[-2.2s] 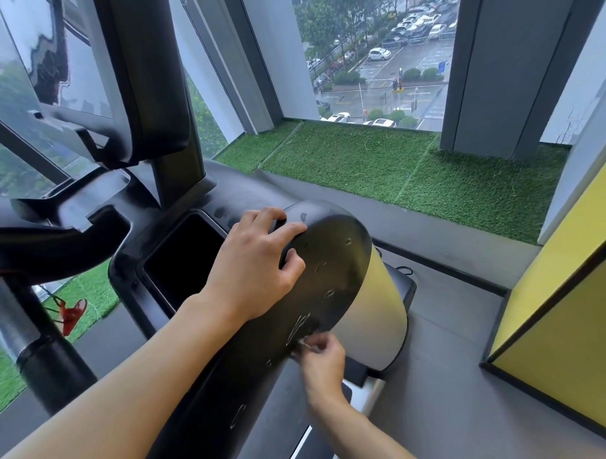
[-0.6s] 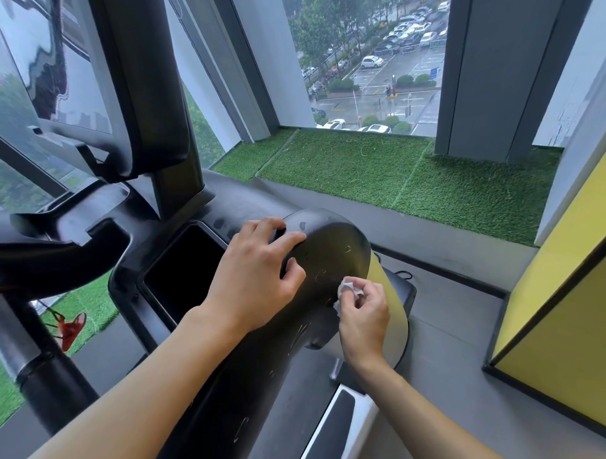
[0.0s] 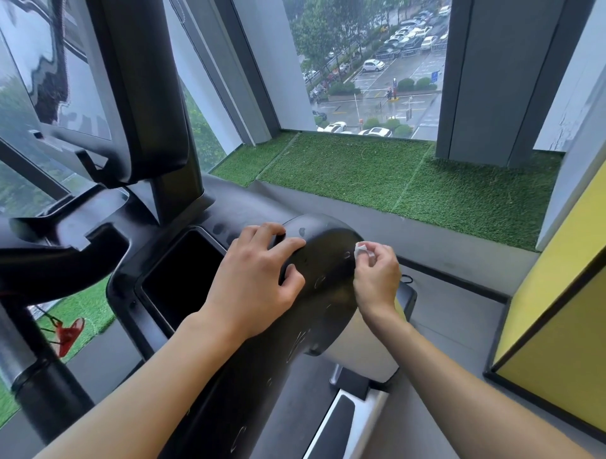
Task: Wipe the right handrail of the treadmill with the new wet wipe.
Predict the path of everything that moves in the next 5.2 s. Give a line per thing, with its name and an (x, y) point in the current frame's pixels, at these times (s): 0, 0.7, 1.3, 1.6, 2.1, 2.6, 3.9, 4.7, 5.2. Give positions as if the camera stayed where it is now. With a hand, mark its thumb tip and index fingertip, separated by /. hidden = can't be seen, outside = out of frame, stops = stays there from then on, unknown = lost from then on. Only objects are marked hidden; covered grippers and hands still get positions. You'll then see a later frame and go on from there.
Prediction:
white wet wipe: (363, 251) (344, 217) (333, 212) (338, 215) (352, 227) (357, 252) (337, 306) (329, 335) (313, 359)
right hand: (363, 248)/(356, 247) (344, 215)/(338, 220) (338, 209)/(325, 212) (342, 211)/(329, 215) (347, 223)/(340, 224) (354, 249)/(347, 247) (334, 298)/(331, 296) (327, 329)/(324, 327) (307, 355)/(308, 352)

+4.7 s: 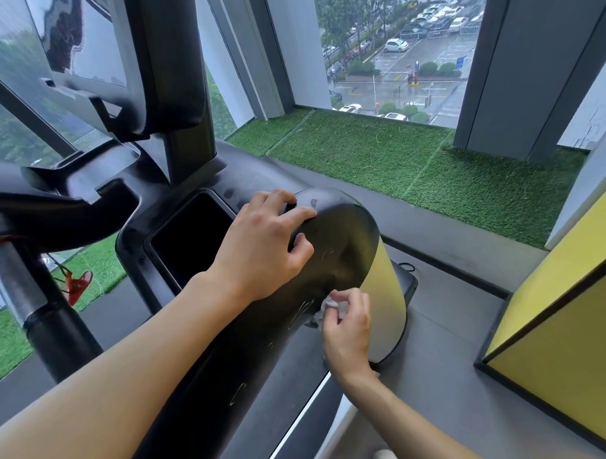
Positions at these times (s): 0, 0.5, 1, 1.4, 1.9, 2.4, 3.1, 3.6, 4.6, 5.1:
white wet wipe: (331, 309) (313, 330) (326, 319) (346, 271) (374, 207) (344, 185) (339, 189) (340, 191) (343, 266) (327, 311)
right hand: (330, 303)/(327, 300) (308, 327)/(309, 324) (323, 312)/(320, 312) (344, 265)/(336, 259) (374, 206)/(373, 195) (341, 186)/(333, 187) (336, 187)/(332, 186) (347, 186)/(336, 187) (342, 255)/(341, 257) (324, 300)/(328, 306)

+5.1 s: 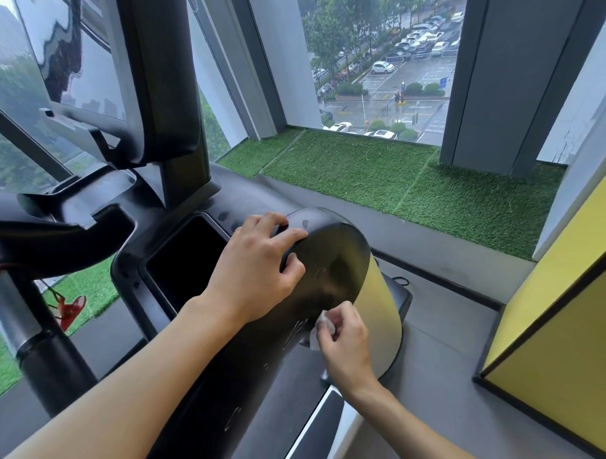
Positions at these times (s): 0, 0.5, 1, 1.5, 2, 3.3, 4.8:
white wet wipe: (321, 329) (352, 238) (320, 205) (328, 212) (326, 222) (335, 298) (334, 282)
left hand: (293, 255)/(300, 238) (293, 254)/(301, 237) (293, 254)/(301, 238) (293, 254)/(300, 238) (294, 254)/(301, 237) (279, 282)/(288, 256) (279, 282)/(287, 255)
right hand: (318, 318)/(322, 325) (349, 232)/(347, 229) (321, 202)/(313, 204) (328, 208)/(321, 208) (329, 216)/(322, 217) (333, 288)/(334, 290) (333, 271)/(331, 265)

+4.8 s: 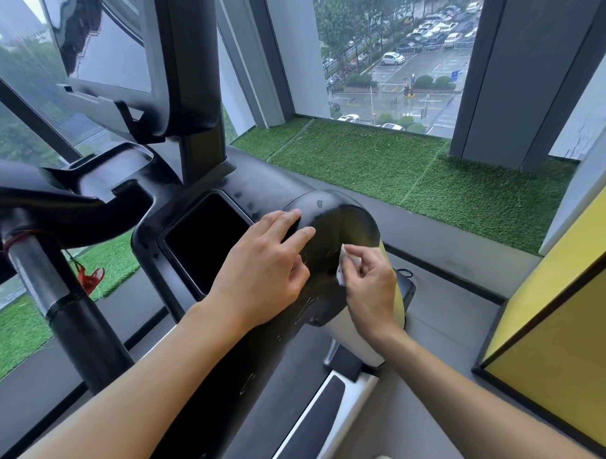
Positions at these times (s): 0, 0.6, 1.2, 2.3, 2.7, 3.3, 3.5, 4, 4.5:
white wet wipe: (346, 263) (325, 192) (315, 197) (337, 211) (340, 248) (342, 264) (339, 270) (334, 299) (307, 334)
right hand: (345, 252)/(343, 246) (327, 184)/(318, 187) (316, 190)/(307, 194) (338, 208)/(333, 209) (336, 237)/(335, 240) (338, 257)/(336, 258) (335, 261)/(334, 262) (330, 289)/(331, 290) (314, 321)/(315, 323)

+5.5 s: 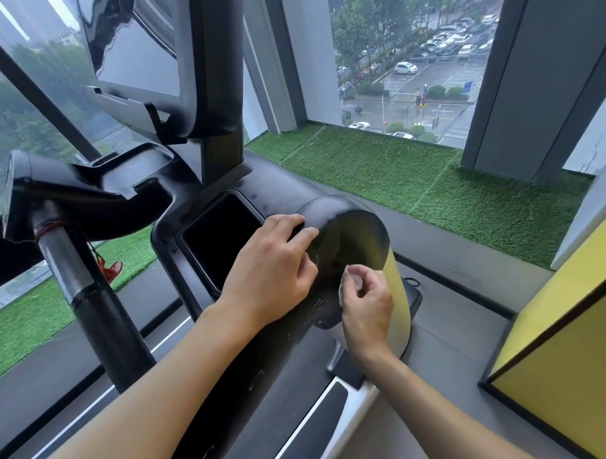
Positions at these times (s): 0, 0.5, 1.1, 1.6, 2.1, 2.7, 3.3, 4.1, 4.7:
white wet wipe: (347, 283) (346, 212) (321, 201) (331, 210) (313, 206) (320, 226) (340, 260) (335, 300) (319, 331)
left hand: (303, 256)/(308, 234) (303, 256)/(307, 236) (304, 258)/(307, 238) (301, 258)/(301, 243) (288, 280)/(293, 253) (281, 292)/(288, 260) (279, 292)/(286, 265) stops
right hand: (349, 270)/(346, 267) (351, 205)/(343, 203) (324, 193)/(314, 197) (340, 200)/(326, 205) (315, 196)/(302, 201) (329, 219)/(318, 223) (339, 242)/(335, 245) (341, 288)/(334, 288) (328, 314)/(329, 313)

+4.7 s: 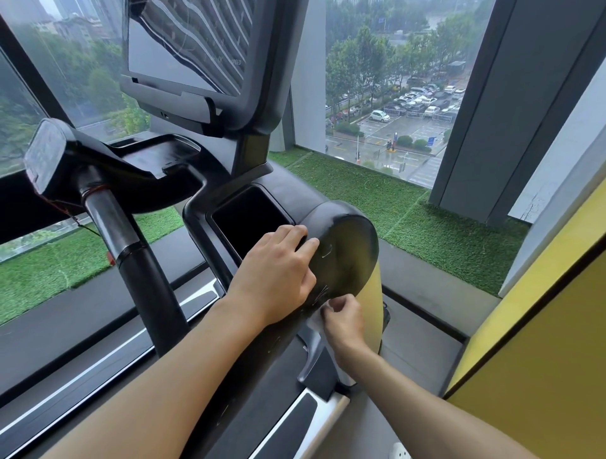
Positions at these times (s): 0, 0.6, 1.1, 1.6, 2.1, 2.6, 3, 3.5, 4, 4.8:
white wet wipe: (318, 319) (323, 313) (344, 267) (327, 218) hidden hidden hidden (335, 264) (332, 275) (331, 301)
left hand: (303, 268)/(305, 251) (302, 266)/(303, 252) (303, 267)/(304, 253) (303, 267)/(304, 253) (301, 266)/(299, 258) (301, 265)/(298, 258) (301, 265)/(297, 260) (298, 277)/(294, 271) stops
right hand: (327, 304)/(328, 303) (328, 299)/(328, 297) (341, 265)/(334, 260) (333, 216)/(324, 218) (316, 216)/(304, 224) (329, 222)/(315, 227) (335, 227)/(325, 232) (338, 251)/(335, 255) (339, 260)/(333, 263) (334, 294)/(330, 294)

